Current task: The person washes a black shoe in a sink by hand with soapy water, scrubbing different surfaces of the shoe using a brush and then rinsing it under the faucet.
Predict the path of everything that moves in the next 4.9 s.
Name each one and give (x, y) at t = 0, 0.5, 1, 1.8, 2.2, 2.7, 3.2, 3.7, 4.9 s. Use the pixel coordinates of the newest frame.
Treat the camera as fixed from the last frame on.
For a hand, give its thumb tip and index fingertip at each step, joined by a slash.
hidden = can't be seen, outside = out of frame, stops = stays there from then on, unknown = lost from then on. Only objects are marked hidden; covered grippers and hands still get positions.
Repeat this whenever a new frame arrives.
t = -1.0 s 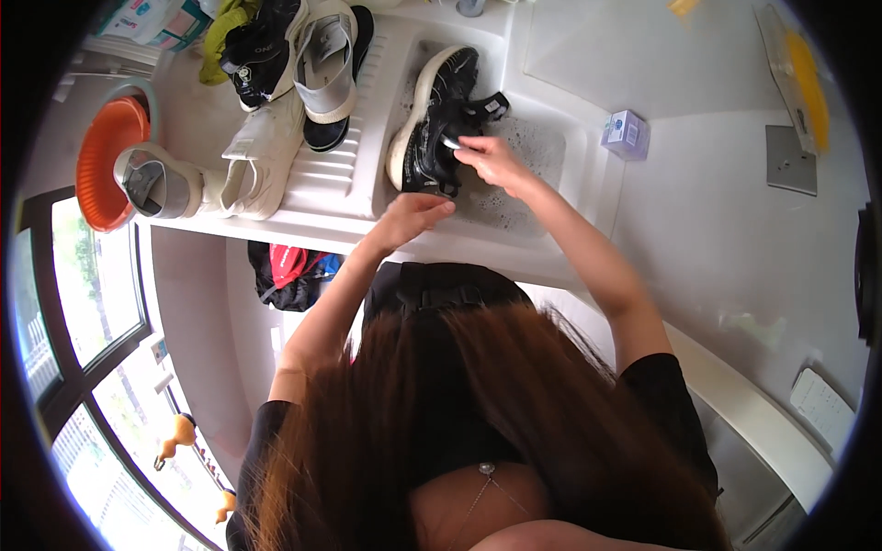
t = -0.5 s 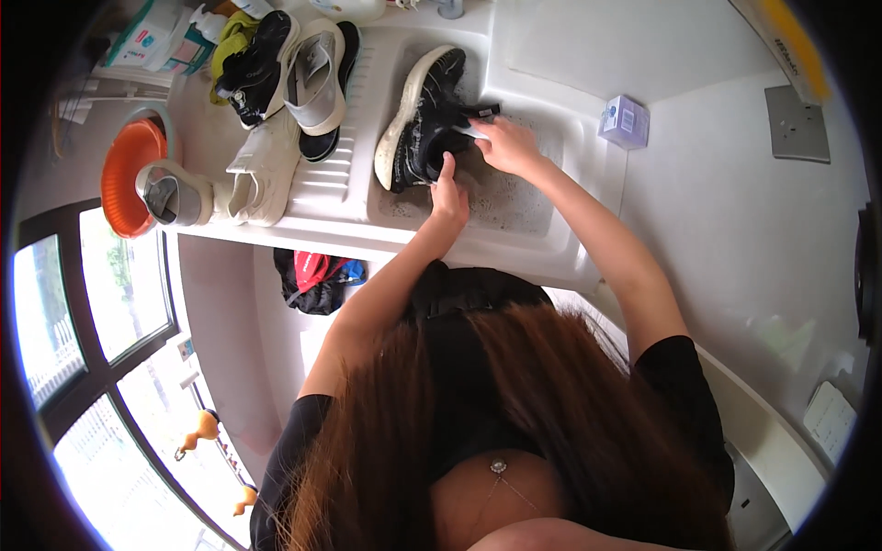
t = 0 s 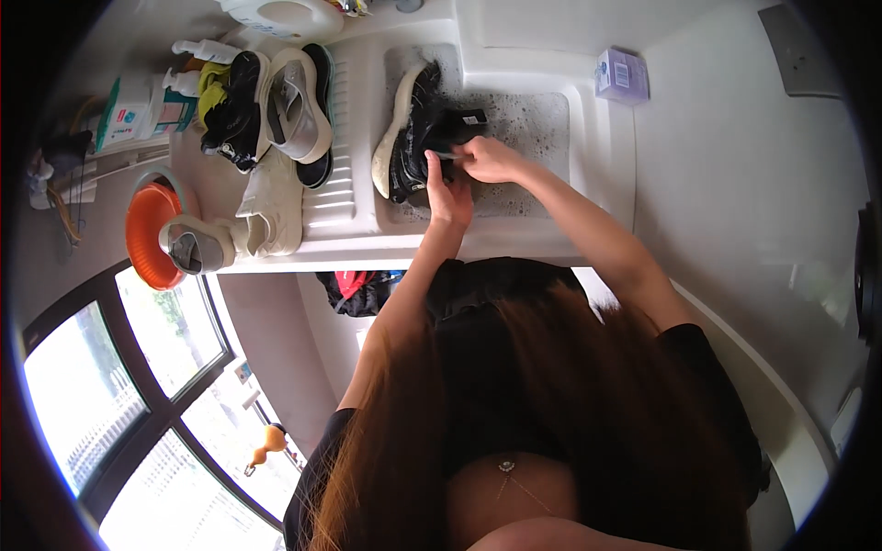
black sneaker with white sole: (415, 132) (419, 128) (421, 121) (425, 115) (437, 110) (436, 99) (425, 105) (423, 107) (429, 101)
white and teal scrub brush: (449, 154) (438, 165) (465, 112) (441, 149) (462, 156) (470, 156) (455, 152) (456, 145) (470, 156)
left hand: (425, 154)/(448, 145) (391, 169)/(432, 157) (386, 162)/(436, 154) (377, 153)/(423, 130) (400, 162)/(446, 139) (420, 144)/(453, 129) (426, 147)/(446, 129) (417, 151)/(444, 127) (440, 143)/(463, 126)
right hand: (458, 165)/(458, 163) (451, 162)/(453, 160) (462, 127)/(465, 118) (447, 151)/(450, 147) (456, 166)/(463, 161) (460, 142)/(475, 161) (465, 159)/(467, 151) (462, 155)/(459, 140) (465, 152)/(480, 162)

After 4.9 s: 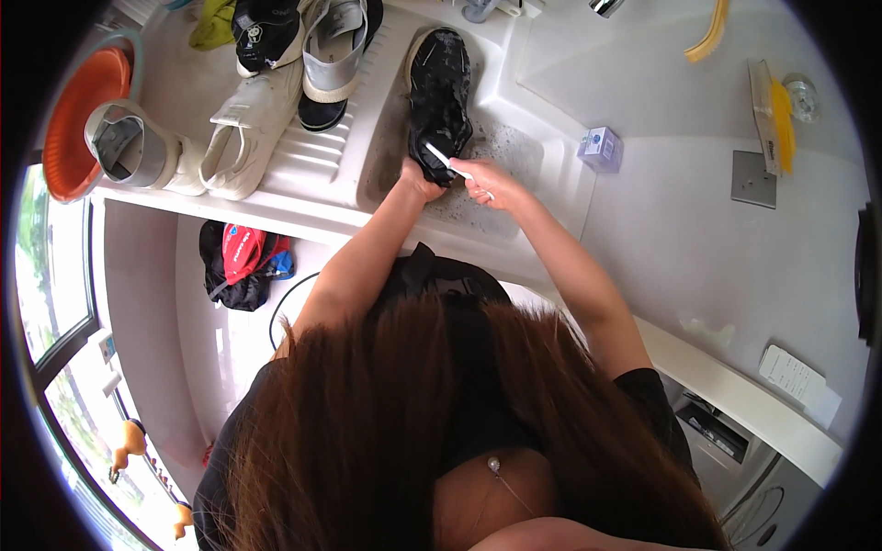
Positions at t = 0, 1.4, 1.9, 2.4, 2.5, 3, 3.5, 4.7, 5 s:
black sneaker with white sole: (440, 102) (443, 98) (451, 104) (424, 115) (422, 116) (425, 115) (448, 99) (456, 91) (496, 115)
white and teal scrub brush: (452, 165) (465, 155) (492, 143) (475, 134) (470, 132) (480, 138) (496, 140) (530, 107) (468, 109)
left hand: (414, 144)/(443, 136) (396, 144)/(437, 143) (440, 173)/(444, 152) (433, 134)/(394, 135) (416, 109)/(394, 121) (383, 87)/(401, 87) (412, 79)/(445, 70) (433, 63)/(461, 67) (433, 82)/(460, 89)
right hand: (451, 159)/(458, 173) (477, 147)/(481, 172) (490, 160)/(487, 153) (478, 152)/(473, 149) (474, 150)/(469, 147) (483, 157)/(481, 152) (493, 160)/(496, 153) (503, 126)/(533, 113) (475, 141)/(490, 116)

